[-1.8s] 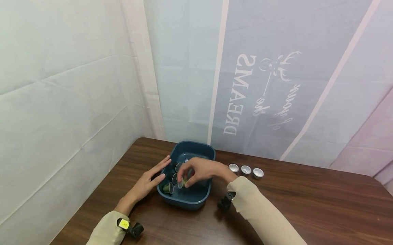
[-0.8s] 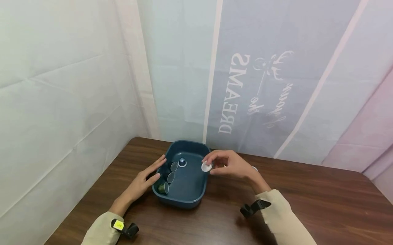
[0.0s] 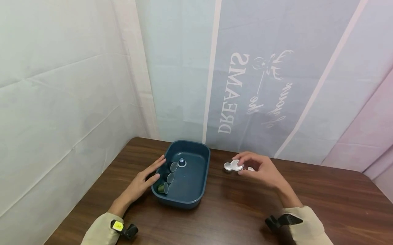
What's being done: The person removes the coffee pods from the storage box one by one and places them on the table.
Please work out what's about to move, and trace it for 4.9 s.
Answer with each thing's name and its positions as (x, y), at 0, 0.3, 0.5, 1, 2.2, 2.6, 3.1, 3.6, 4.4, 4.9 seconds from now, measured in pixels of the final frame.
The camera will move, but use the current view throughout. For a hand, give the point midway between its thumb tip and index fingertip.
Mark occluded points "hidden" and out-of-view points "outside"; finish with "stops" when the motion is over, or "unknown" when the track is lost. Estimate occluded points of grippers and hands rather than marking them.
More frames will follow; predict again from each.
green coffee pod with silver lid: (237, 165) (244, 167) (250, 166) (267, 169) (266, 173) stops
right hand: (243, 172) (250, 172) (256, 171) (271, 174) (270, 178) (270, 179) (270, 179) (270, 177) (274, 170) (256, 170)

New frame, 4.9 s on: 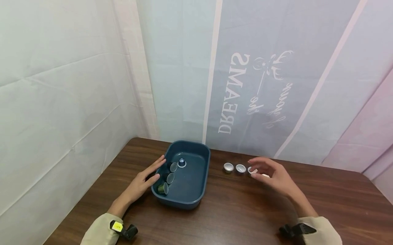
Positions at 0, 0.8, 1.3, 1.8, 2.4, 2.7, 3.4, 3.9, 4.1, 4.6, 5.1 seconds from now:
green coffee pod with silver lid: (163, 189) (163, 189) (163, 189) (163, 189) (163, 189) (163, 189) (163, 190) (165, 194) (168, 194) (173, 186) (173, 185)
right hand: (256, 170) (213, 170) (197, 170) (185, 171) (174, 175) (170, 180) (166, 188) (167, 193) (169, 195) (172, 187) (172, 187)

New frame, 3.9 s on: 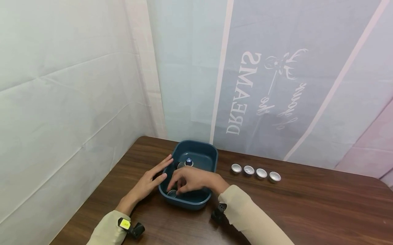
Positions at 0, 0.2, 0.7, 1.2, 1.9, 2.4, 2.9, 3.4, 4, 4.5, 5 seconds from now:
green coffee pod with silver lid: (172, 193) (174, 193) (179, 185) (180, 184) (193, 170) (212, 167) (228, 172) (238, 181) stops
right hand: (174, 193) (175, 194) (179, 187) (179, 186) (193, 171) (213, 167) (230, 171) (239, 181) (239, 185) stops

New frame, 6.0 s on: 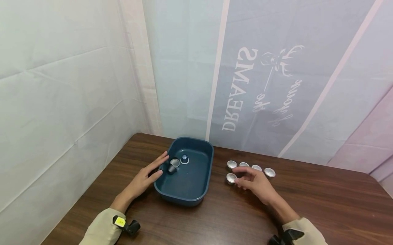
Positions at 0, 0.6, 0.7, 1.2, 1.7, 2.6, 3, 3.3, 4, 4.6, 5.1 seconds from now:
dark coffee pod with silver lid: (172, 168) (172, 168) (172, 168) (172, 168) (172, 168) (172, 168) (172, 168) (171, 173) (170, 183) (171, 183) (173, 184)
right hand: (238, 178) (225, 163) (219, 162) (196, 161) (185, 162) (174, 168) (173, 171) (171, 175) (170, 182) (171, 184) (171, 188)

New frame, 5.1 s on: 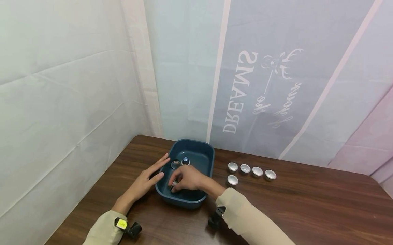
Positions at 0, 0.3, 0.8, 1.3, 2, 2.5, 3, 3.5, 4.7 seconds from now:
dark coffee pod with silver lid: (174, 186) (174, 185) (176, 174) (183, 170) (214, 171) (231, 170) (248, 171) (250, 175) (246, 182)
right hand: (172, 190) (173, 188) (176, 178) (186, 175) (218, 178) (235, 177) (250, 178) (253, 182) (249, 189)

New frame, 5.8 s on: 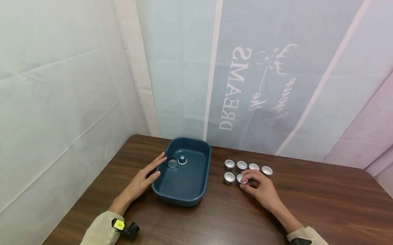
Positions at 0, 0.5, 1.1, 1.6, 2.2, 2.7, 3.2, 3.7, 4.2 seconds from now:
right hand: (245, 186) (245, 186) (244, 187) (244, 187) (247, 177) (235, 171) (212, 165) (192, 164) (181, 158)

